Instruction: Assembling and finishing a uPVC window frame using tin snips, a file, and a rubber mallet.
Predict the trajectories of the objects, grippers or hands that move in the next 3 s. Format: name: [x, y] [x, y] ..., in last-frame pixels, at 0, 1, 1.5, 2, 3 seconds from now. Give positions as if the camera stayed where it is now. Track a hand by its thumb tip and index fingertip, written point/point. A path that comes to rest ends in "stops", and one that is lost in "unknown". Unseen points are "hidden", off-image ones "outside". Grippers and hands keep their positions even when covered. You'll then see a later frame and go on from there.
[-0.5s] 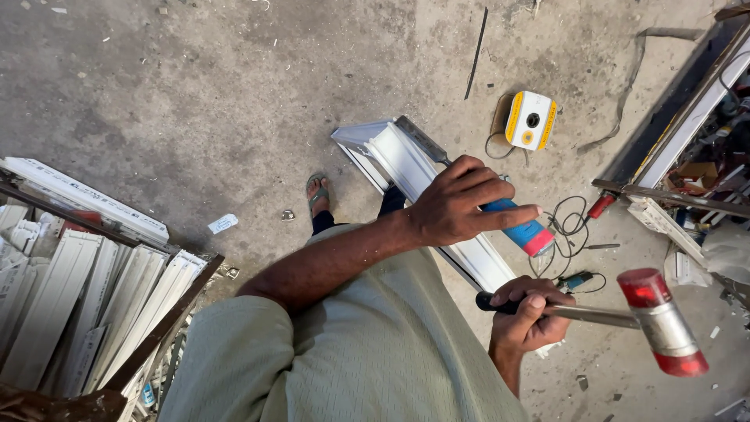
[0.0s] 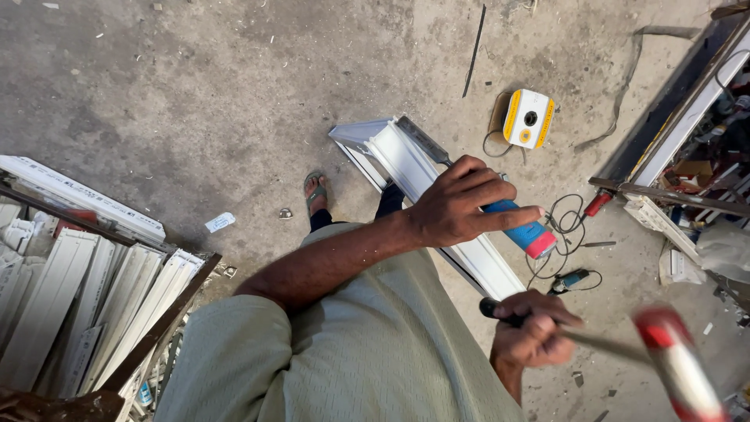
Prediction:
blue-handled chisel with pink end: [475, 188] [284, 162] [286, 302] [299, 270] [318, 294]
red-faced rubber mallet: [627, 351] hidden hidden [552, 249] [517, 289]
white uPVC window frame: [436, 211] hidden hidden [435, 277] [436, 283]
left hand: [511, 212]/[542, 213] [325, 160]/[323, 133] [288, 306]/[284, 301] [302, 258]/[293, 260] [333, 291]/[326, 290]

